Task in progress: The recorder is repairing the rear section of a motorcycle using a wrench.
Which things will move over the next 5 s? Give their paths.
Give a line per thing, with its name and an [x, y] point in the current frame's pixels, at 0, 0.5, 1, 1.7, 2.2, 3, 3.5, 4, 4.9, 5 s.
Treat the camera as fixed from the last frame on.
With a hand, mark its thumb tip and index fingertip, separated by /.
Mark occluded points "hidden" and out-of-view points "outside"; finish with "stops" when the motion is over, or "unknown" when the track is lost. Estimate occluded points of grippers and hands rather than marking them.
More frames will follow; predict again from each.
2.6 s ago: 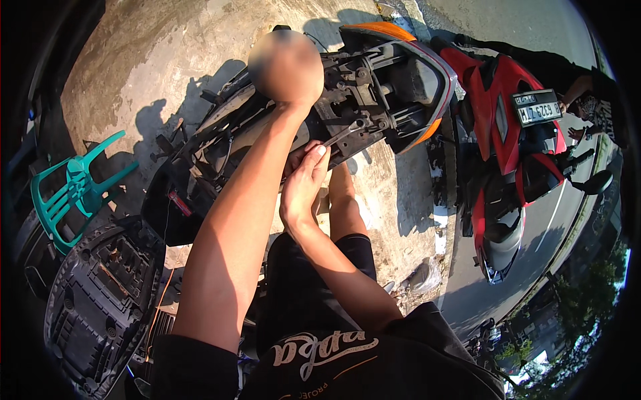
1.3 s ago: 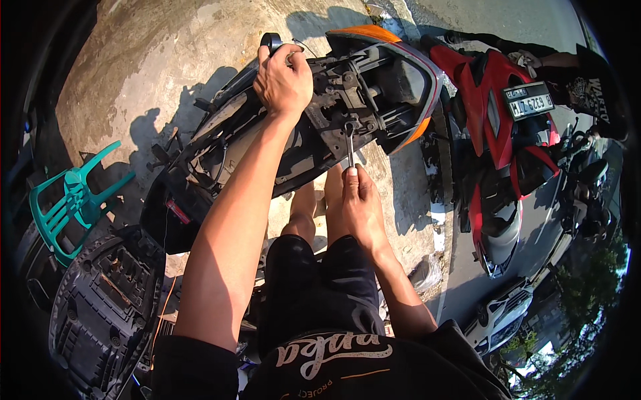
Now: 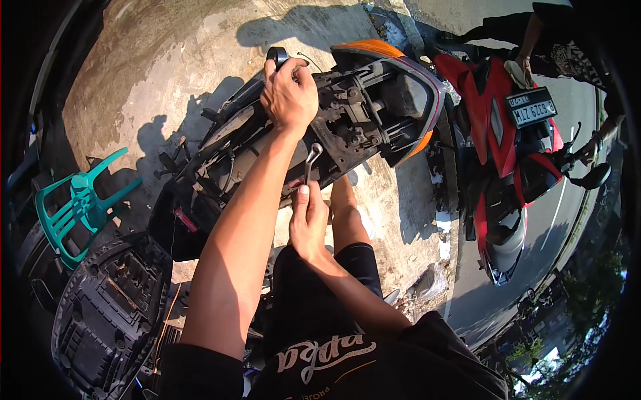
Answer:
metal ring wrench: [306, 183] [468, 170] [448, 137] [448, 135] stops
black tape roll: [277, 58] [280, 118] [317, 140] [319, 137] [316, 138] [319, 138] [285, 105] [284, 101] [296, 100] [298, 100]
left hand: [301, 68]/[305, 66] [325, 128]/[323, 121] [362, 147]/[353, 139] [359, 145]/[355, 138] [362, 142]/[356, 138] [359, 143]/[355, 137] [336, 108]/[329, 102] [336, 107]/[330, 97] [339, 110]/[335, 99] [338, 111]/[335, 99]
right hand: [307, 183]/[300, 185] [457, 152]/[453, 149] [442, 117]/[436, 117] [441, 116]/[435, 116] [441, 116]/[435, 116] [442, 117]/[435, 116] [442, 117]/[435, 118] [441, 117]/[435, 117] [430, 119]/[437, 113] [430, 119]/[436, 114]

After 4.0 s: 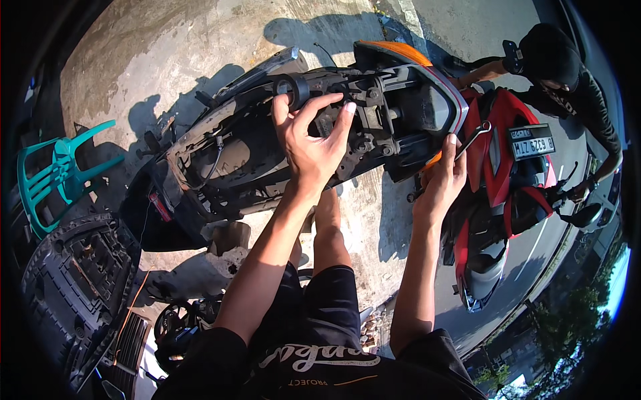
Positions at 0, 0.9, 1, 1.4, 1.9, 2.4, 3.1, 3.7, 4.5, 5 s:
metal ring wrench: [457, 155] [455, 154] [455, 154] [453, 152] [452, 153] [453, 152] [456, 152] [372, 187] [335, 189] [321, 174]
black tape roll: [290, 91] [304, 93] [306, 93] [291, 90] [305, 85] [298, 93] [299, 78] [252, 44] [261, 48] [266, 50]
left hand: [346, 108]/[342, 96] [349, 112]/[346, 100] [347, 113]/[347, 100] [350, 108]/[335, 104] [348, 114]/[346, 95] [349, 110]/[339, 101] [346, 110]/[338, 99] [286, 44]/[271, 46] [290, 50]/[277, 52] [286, 54]/[280, 59]
right hand: [453, 138]/[444, 137] [442, 137]/[447, 133] [442, 138]/[446, 134] [440, 138]/[443, 133] [439, 137]/[442, 132] [441, 138]/[443, 134] [449, 146]/[447, 141] [374, 186]/[372, 206] [346, 176]/[327, 188] [337, 171]/[310, 168]

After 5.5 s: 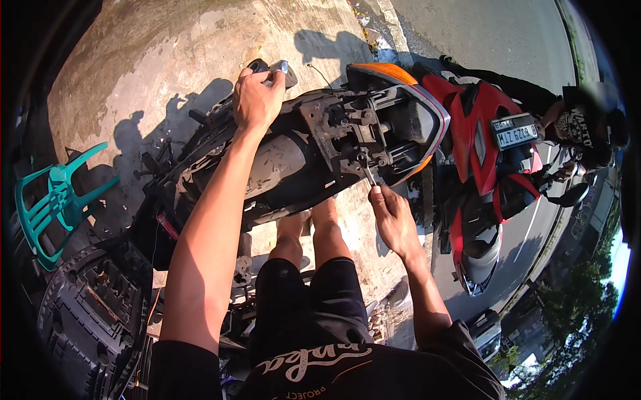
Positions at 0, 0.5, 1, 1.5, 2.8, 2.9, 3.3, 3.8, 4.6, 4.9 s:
metal ring wrench: [377, 190] [369, 193] [323, 181] [343, 197] [376, 186] [376, 187] [366, 187] [322, 176] [375, 187] [370, 184]
right hand: [376, 188]/[378, 203] [366, 189]/[367, 209] [334, 175]/[312, 180] [347, 188]/[336, 205] [374, 179]/[379, 199] [375, 179]/[379, 199] [366, 181]/[369, 204] [338, 169]/[311, 175] [376, 182]/[375, 204] [370, 179]/[376, 202]

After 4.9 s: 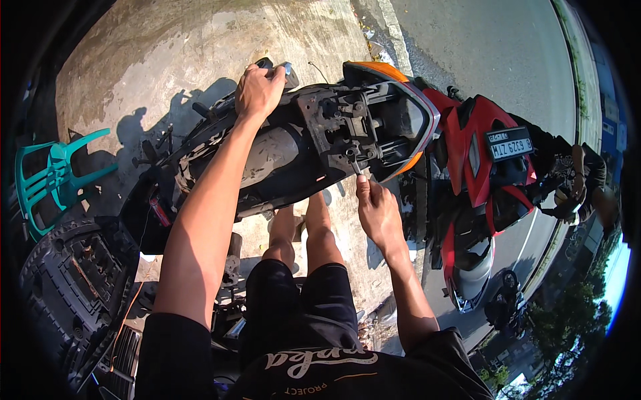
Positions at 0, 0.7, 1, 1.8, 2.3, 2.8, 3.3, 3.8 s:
metal ring wrench: [363, 181] [340, 187] [312, 164] [325, 206] [372, 189] [362, 187] [361, 201] [372, 187]
right hand: [362, 174]/[368, 200] [341, 178]/[325, 199] [332, 161]/[304, 159] [331, 203]/[326, 209] [372, 187]/[371, 202] [362, 186]/[365, 197] [361, 198]/[366, 212] [372, 185]/[374, 192]

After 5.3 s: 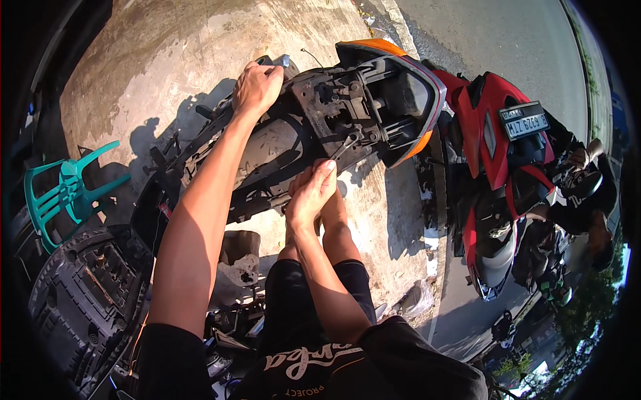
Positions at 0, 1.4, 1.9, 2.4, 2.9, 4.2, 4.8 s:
metal ring wrench: [325, 166] [381, 168] [382, 166] [369, 172] [345, 172] [337, 139] [289, 127]
left hand: [279, 67]/[272, 70] [281, 72]/[279, 71] [280, 72]/[280, 72] [280, 71]/[278, 72] [279, 72]/[278, 70] [280, 75]/[279, 78] [281, 74]/[285, 78]
right hand: [333, 159]/[315, 171] [379, 161]/[382, 173] [378, 155]/[384, 175] [366, 161]/[370, 188] [349, 165]/[336, 185] [339, 132]/[329, 156] [315, 119]/[283, 127]

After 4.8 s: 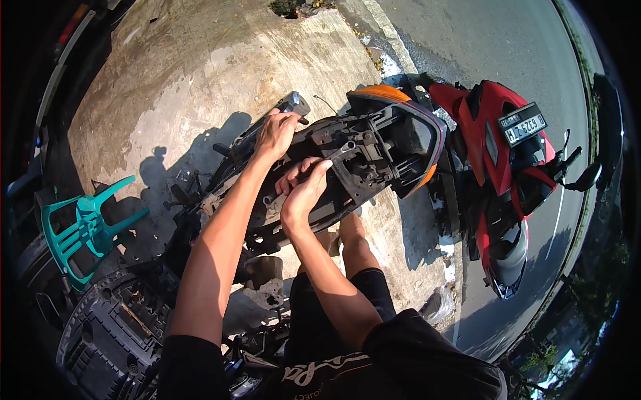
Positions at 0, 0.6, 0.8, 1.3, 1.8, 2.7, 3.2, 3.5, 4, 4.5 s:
metal ring wrench: [311, 170] [360, 179] [354, 180] [313, 172] [358, 179] [355, 176] [357, 182] [325, 176] [353, 190] [359, 185]
right hand: [334, 162]/[305, 171] [362, 177]/[363, 186] [356, 176]/[351, 186] [329, 162]/[309, 166] [359, 176]/[357, 189] [355, 172]/[351, 190] [357, 175]/[353, 195] [336, 168]/[319, 181] [356, 182]/[347, 203] [362, 172]/[356, 193]

